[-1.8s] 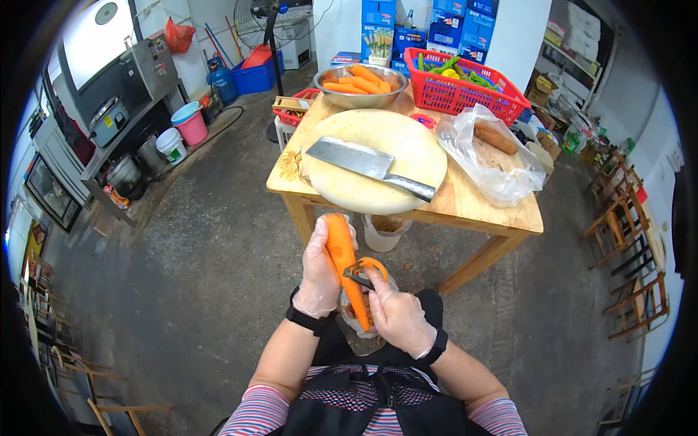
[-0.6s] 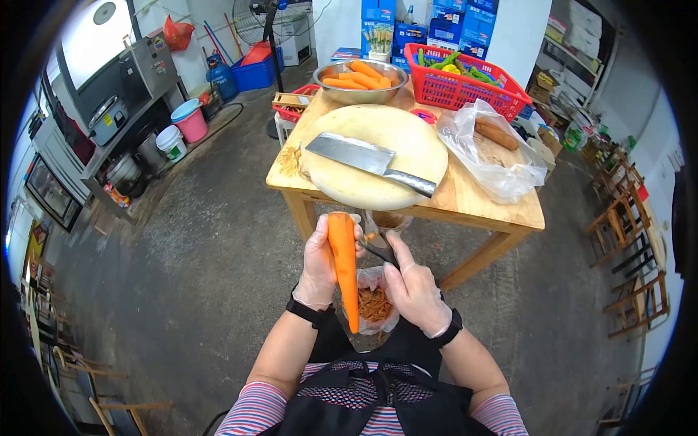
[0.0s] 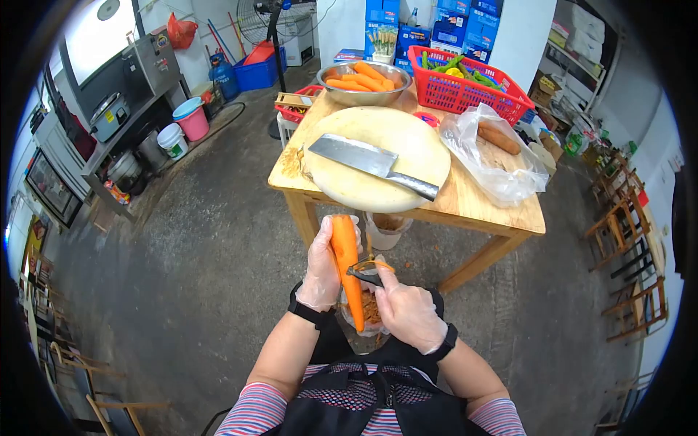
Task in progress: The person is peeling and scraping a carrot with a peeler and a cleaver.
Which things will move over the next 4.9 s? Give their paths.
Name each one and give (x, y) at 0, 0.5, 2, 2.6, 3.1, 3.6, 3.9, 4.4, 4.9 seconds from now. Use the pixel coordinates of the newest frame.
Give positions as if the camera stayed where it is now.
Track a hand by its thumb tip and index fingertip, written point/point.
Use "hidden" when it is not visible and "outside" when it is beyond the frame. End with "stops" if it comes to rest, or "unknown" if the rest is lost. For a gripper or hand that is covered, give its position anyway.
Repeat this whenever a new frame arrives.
large orange carrot: (349, 267) (352, 262) (339, 278) (344, 276) (342, 285) (335, 285) (333, 302) (335, 304) (316, 305)
black Y-shaped peeler: (368, 276) (365, 272) (388, 279) (378, 280) (394, 282) (378, 279) (383, 291) (380, 286) (394, 268)
left hand: (324, 215)/(350, 217) (328, 208)/(347, 215) (354, 283)/(350, 254) (349, 286)/(351, 257) (357, 304)/(357, 276) (357, 300)/(359, 270) (352, 322)/(374, 287) (354, 318)/(365, 291) (327, 315)/(337, 291)
right hand: (378, 289)/(385, 256) (373, 286)/(377, 258) (388, 288)/(397, 275) (384, 293)/(385, 260) (393, 295)/(395, 277) (380, 293)/(388, 275) (387, 303)/(390, 283) (388, 300)/(389, 278) (398, 278)/(400, 259)

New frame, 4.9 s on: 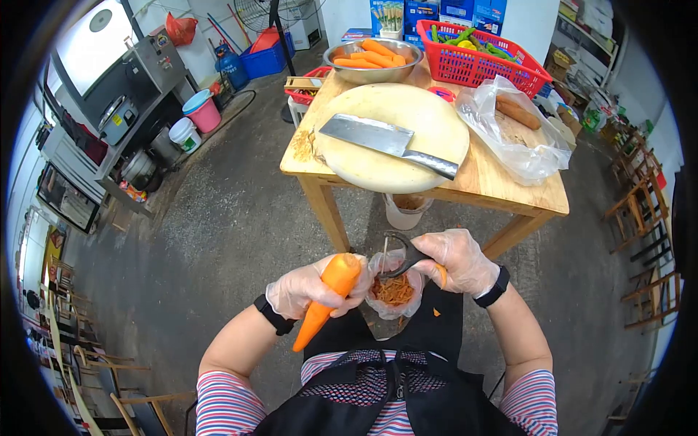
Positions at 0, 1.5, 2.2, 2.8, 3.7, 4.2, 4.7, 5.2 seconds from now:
large orange carrot: (328, 298) (361, 273) (358, 271) (342, 284) (360, 271) (351, 286) (354, 278) (347, 262)
black Y-shaped peeler: (411, 255) (402, 280) (405, 276) (428, 261) (396, 273) (427, 262) (400, 279) (404, 270)
left hand: (339, 308)/(351, 281) (378, 272)/(370, 246) (365, 265)/(361, 246) (356, 297)/(352, 278) (378, 270)/(363, 252) (366, 306)/(366, 284) (365, 293)/(368, 264) (354, 258)/(349, 242)
right hand: (415, 266)/(417, 245) (400, 295)/(399, 273) (403, 285)/(406, 270) (425, 269)/(430, 255) (397, 280)/(398, 274) (423, 270)/(429, 254) (402, 284)/(400, 266) (406, 276)/(407, 261)

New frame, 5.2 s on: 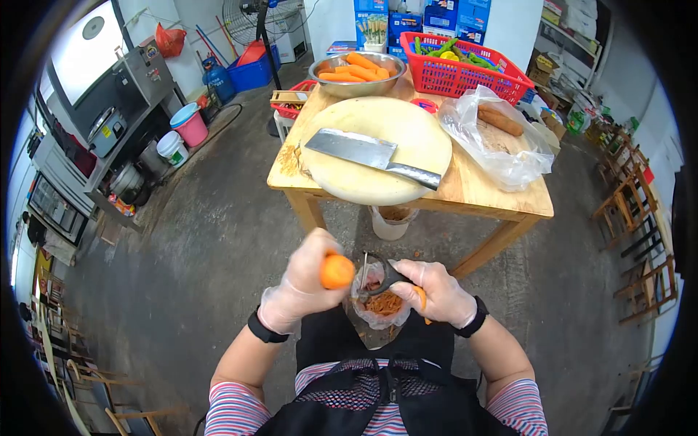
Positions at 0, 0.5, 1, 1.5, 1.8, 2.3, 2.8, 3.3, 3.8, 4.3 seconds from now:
large orange carrot: (336, 272) (327, 296) (297, 285) (309, 286) (312, 283) (313, 288) (332, 285) (340, 290) (342, 287) (347, 286)
black Y-shaped peeler: (390, 277) (419, 136) (415, 153) stops
steel cleaver: (364, 153) (364, 153) (364, 153) (364, 153) (363, 153) (382, 136) (350, 321) (352, 311) (357, 308) (358, 298)
left hand: (343, 268)/(337, 253) (305, 251)/(311, 256) (247, 255)/(270, 248) (260, 260)/(281, 254) (262, 255)/(285, 245) (273, 245)/(296, 237) (304, 241)/(322, 234) (316, 241)/(334, 235) (317, 240)/(334, 236) (319, 242)/(336, 243)
right hand: (394, 284)/(395, 269) (423, 140)/(431, 138) (389, 228)/(387, 216) (417, 258)/(408, 248) (404, 170)/(402, 152) (404, 216)/(405, 186) (410, 335)/(392, 319) (408, 336)/(394, 315) (406, 330)/(395, 309) (405, 325)/(394, 305)

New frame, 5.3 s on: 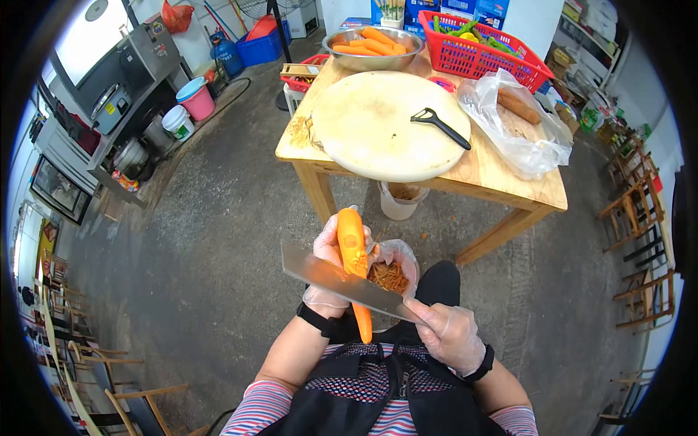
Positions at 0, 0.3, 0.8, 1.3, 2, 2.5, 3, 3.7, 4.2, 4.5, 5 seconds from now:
large orange carrot: (356, 269) (357, 270) (358, 266) (350, 270) (362, 281) (365, 287) (380, 276) (376, 241) (384, 250) (382, 261) (379, 260)
steel cleaver: (366, 288) (362, 294) (367, 282) (397, 238) (415, 234) (413, 231) (405, 204) (423, 203) (416, 210) (394, 221) (410, 215)
left hand: (336, 214)/(355, 209) (337, 212)/(356, 207) (332, 214)/(351, 212) (343, 204)/(361, 201) (372, 207)/(391, 202) (382, 203)/(406, 208) (400, 202)/(420, 206) (365, 179)/(381, 182) (372, 187)/(391, 182) (379, 197)/(394, 193) (375, 195)/(392, 192)
right hand: (419, 321)/(410, 295) (421, 324)/(410, 298) (415, 313)/(405, 290) (433, 296)/(429, 293) (455, 286)/(459, 296) (450, 284)/(454, 293) (440, 258)/(443, 268) (446, 256)/(449, 266) (429, 271)/(421, 270) (421, 279)/(417, 271) (431, 273)/(426, 273)

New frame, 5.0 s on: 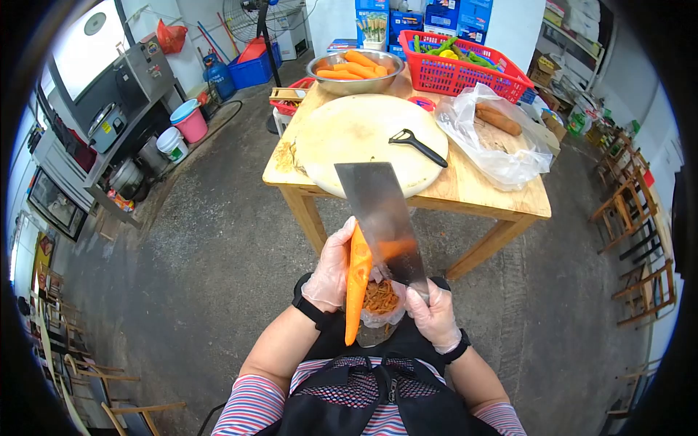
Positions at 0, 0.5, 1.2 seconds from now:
large orange carrot: (359, 277) (352, 297) (346, 309)
left hand: (353, 216)/(370, 212) (357, 236)/(379, 234) (371, 247)/(386, 248)
right hand: (409, 287)/(405, 288) (428, 282)/(431, 292) (417, 286)/(416, 294)

